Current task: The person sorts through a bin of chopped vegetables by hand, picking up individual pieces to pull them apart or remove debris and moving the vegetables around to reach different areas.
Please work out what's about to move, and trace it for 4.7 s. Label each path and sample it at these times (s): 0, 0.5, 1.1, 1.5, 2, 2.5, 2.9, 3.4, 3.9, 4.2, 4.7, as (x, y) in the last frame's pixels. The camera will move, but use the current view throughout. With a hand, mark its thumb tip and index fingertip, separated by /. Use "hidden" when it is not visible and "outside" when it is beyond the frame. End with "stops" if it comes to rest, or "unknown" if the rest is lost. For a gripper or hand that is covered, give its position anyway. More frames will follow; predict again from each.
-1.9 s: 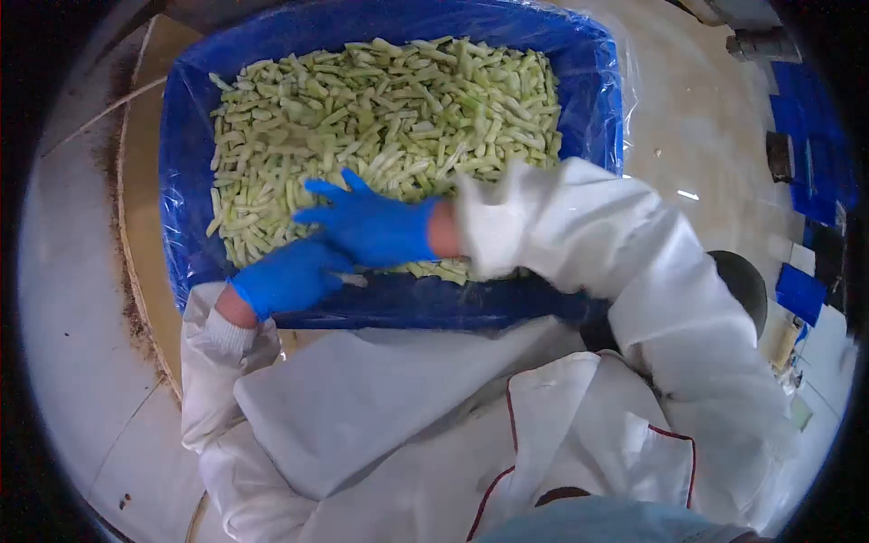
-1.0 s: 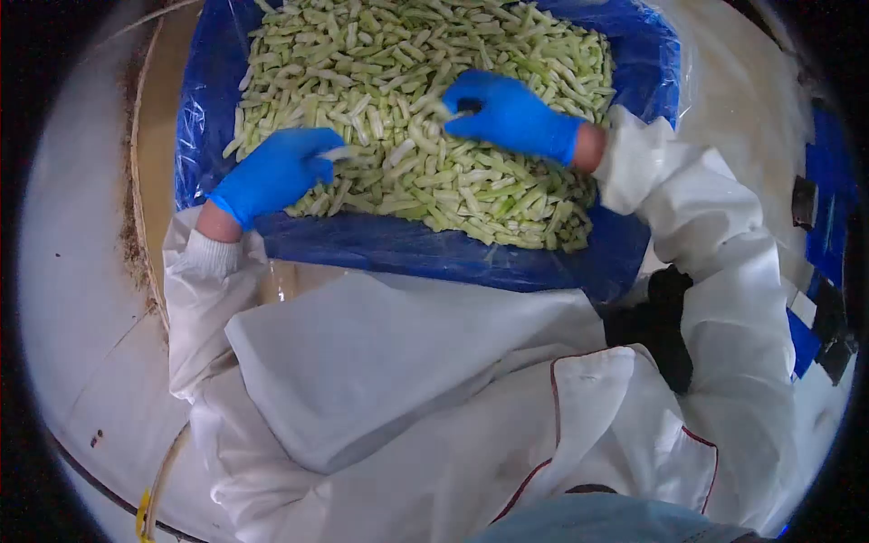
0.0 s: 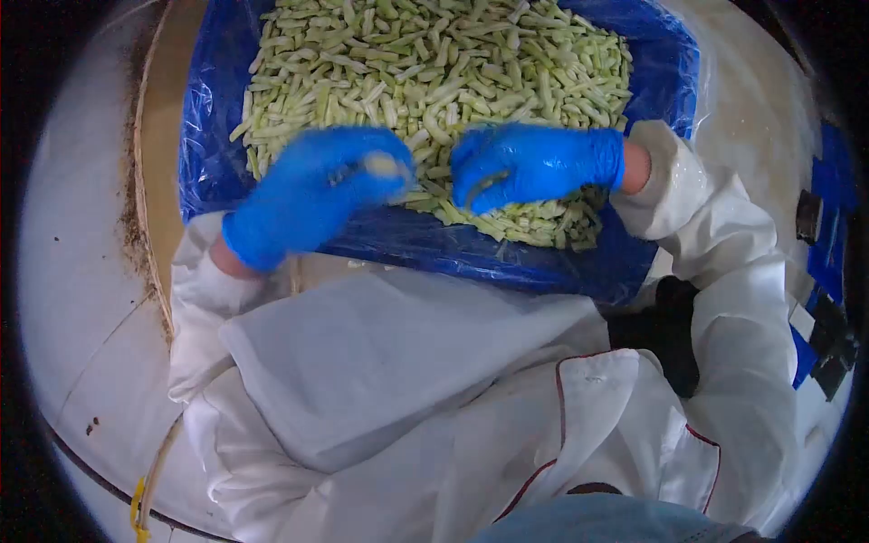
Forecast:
pale green vegetable piece: (383, 166) (405, 139) hidden hidden hidden hidden hidden hidden hidden hidden hidden
left hand: (395, 197)/(406, 169) (405, 153)/(398, 131) (411, 194)/(410, 168) (439, 91)/(460, 36) (299, 113)/(302, 82) (452, 197)/(475, 180) (459, 287)/(486, 260) (314, 92)/(309, 81) (404, 189)/(399, 176) (337, 163)/(343, 139) (395, 151)/(391, 133)
right hand: (478, 207)/(465, 203) (425, 151)/(414, 132) (753, 212)/(746, 206) (693, 156)/(690, 144) (456, 64)/(436, 50) (467, 184)/(470, 176) (529, 274)/(524, 294) (464, 166)/(434, 149) (413, 175)/(413, 173) (483, 214)/(466, 212) (435, 158)/(417, 114)

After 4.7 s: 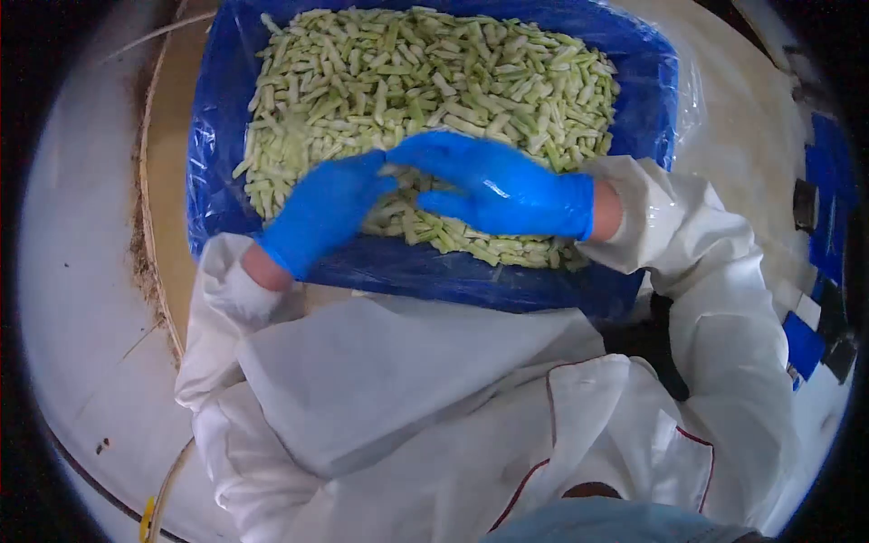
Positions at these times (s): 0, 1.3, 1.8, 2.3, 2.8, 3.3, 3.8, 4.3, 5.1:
pale green vegetable strip: hidden hidden hidden hidden hidden hidden (550, 164) (511, 211) (475, 160)
left hand: (388, 187)/(384, 169) (334, 113)/(324, 90) (304, 163)/(292, 146) (422, 164)/(434, 142) (472, 228)/(467, 217) (371, 138)/(385, 116) (385, 174)/(390, 157) (495, 228)/(494, 210) (208, 197)/(198, 188)
right hand: (423, 194)/(405, 154) (308, 103)/(307, 43) (564, 219)/(539, 205) (546, 74)/(523, 56) (506, 228)/(492, 223) (603, 161)/(589, 140) (577, 179)/(571, 164) (514, 228)/(503, 212) (504, 175)/(496, 189)

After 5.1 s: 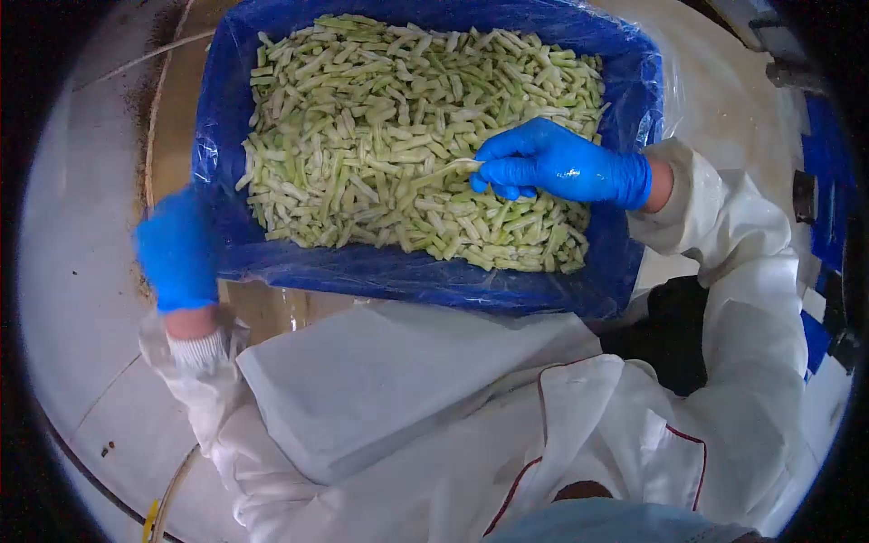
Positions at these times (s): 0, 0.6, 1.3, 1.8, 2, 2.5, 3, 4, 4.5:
pale green vegetable strip: (459, 166) (447, 227) (461, 172) hidden hidden hidden hidden hidden hidden
thin green vegetable strip: hidden hidden hidden hidden hidden (247, 174) (267, 169) hidden hidden
left hand: (212, 207)/(202, 199) (425, 232)/(431, 226) (240, 160)/(249, 166) (417, 210)/(408, 205) (375, 195)/(374, 195) (242, 160)/(256, 143) (263, 161)/(275, 142) (319, 153)/(325, 142) (307, 153)/(318, 141)
right hand: (486, 178)/(481, 193) (463, 237)/(459, 244) (469, 180)/(461, 173) (415, 227)/(410, 213) (416, 212)/(412, 205) (343, 167)/(340, 151) (342, 166)/(328, 161) (343, 146)/(330, 152) (340, 138)/(325, 151)

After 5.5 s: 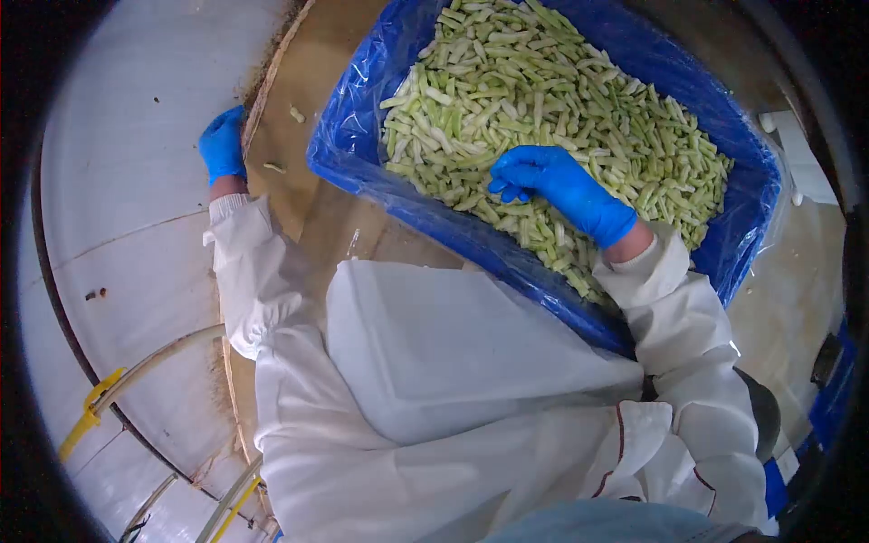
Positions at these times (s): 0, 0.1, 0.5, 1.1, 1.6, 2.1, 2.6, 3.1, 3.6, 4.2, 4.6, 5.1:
short pale green vegetable piece: hidden hidden hidden hidden hidden hidden hidden (605, 141) (595, 162) hidden hidden hidden
left hand: (240, 109)/(240, 107) (234, 100)/(235, 96) (270, 83)/(268, 86) (612, 134)/(617, 74) (443, 178)/(485, 163) (602, 193)/(625, 167) (577, 223)/(578, 203) (599, 153)/(601, 131) (585, 156)/(584, 151) (382, 287)/(388, 275) (463, 144)/(458, 129) (501, 178)/(495, 158)
right hand: (506, 172)/(495, 176) (505, 174)/(496, 178) (538, 132)/(533, 134) (595, 274)/(565, 232) (683, 302)/(670, 288) (645, 219)/(642, 204) (634, 82)/(629, 65) (622, 154)/(616, 144) (597, 171)/(594, 168) (625, 227)/(619, 218) (616, 206)/(614, 197) (528, 179)/(518, 161)

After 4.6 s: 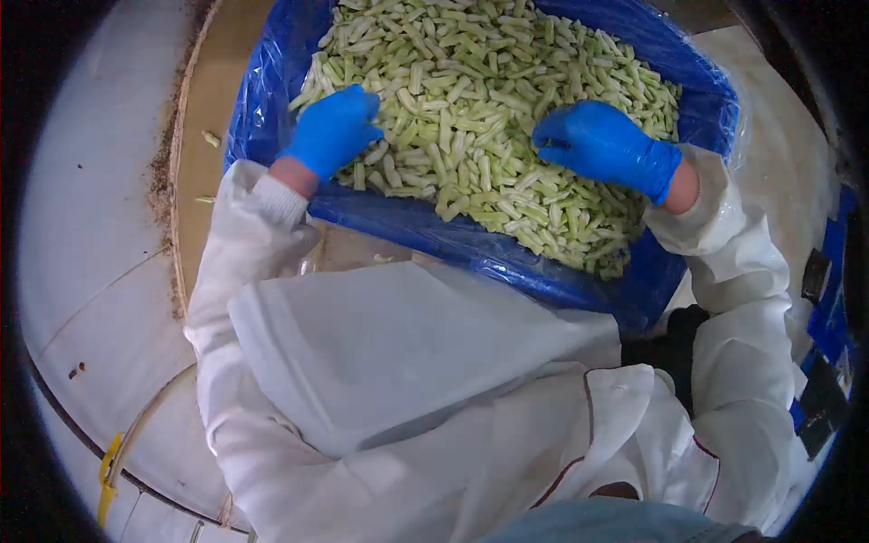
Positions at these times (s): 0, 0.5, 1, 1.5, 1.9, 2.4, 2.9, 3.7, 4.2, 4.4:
thin green vegetable strip: (204, 200) (204, 200) (204, 200) (209, 199) (212, 199) (197, 156) stops
green vegetable piece: hidden (417, 139) (431, 125) (193, 135) (202, 150) (202, 150) hidden hidden hidden hidden
left hand: (376, 124)/(367, 109) (414, 150)/(402, 131) (420, 140)/(414, 121) (197, 141)/(189, 140) (202, 198)/(186, 195) (196, 162)/(185, 158) (313, 44)/(318, 20) (342, 105)/(367, 92) (585, 134)/(630, 119) (515, 70)/(543, 42)
right hand: (552, 153)/(550, 143) (441, 144)/(429, 128) (451, 131)/(436, 126) (469, 123)/(456, 118) (469, 135)/(460, 132) (474, 146)/(467, 142) (498, 53)/(489, 33) (662, 153)/(633, 140) (643, 104)/(642, 52) (662, 134)/(653, 71)

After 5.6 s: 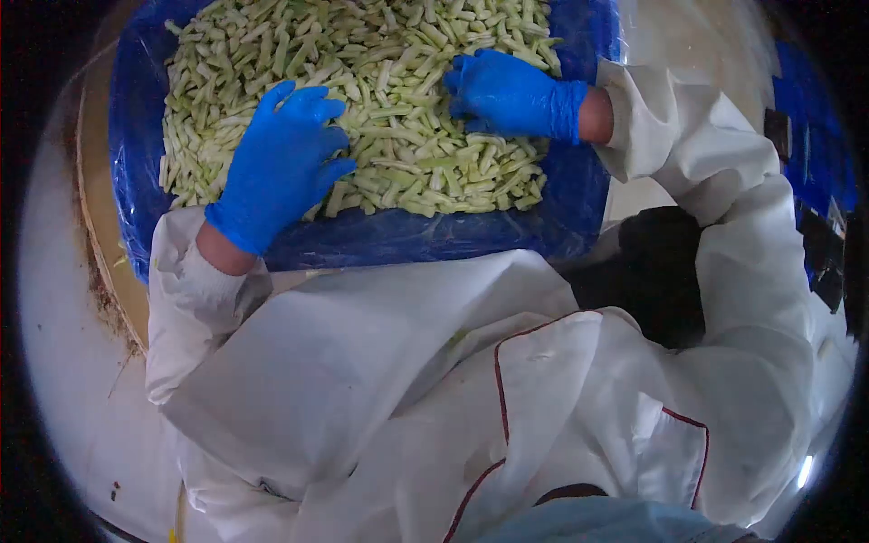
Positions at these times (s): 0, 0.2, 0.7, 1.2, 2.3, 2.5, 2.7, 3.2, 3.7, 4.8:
left hand: (342, 163)/(336, 144) (343, 153)/(334, 138) (399, 144)/(393, 122) (376, 140)/(367, 118) (290, 122)/(297, 84) (342, 51)/(358, 9) (266, 42)/outside (330, 213)/(369, 170) (206, 134)/(216, 83) (274, 102)/(306, 51)
right hand: (482, 116)/(471, 105) (477, 132)/(467, 120) (422, 122)/(407, 107) (415, 82)/(397, 83) (721, 168)/(722, 165) (679, 93)/(680, 92) (547, 17)/outside (499, 179)/(422, 170) (473, 48)/(416, 17) (531, 17)/(506, 6)

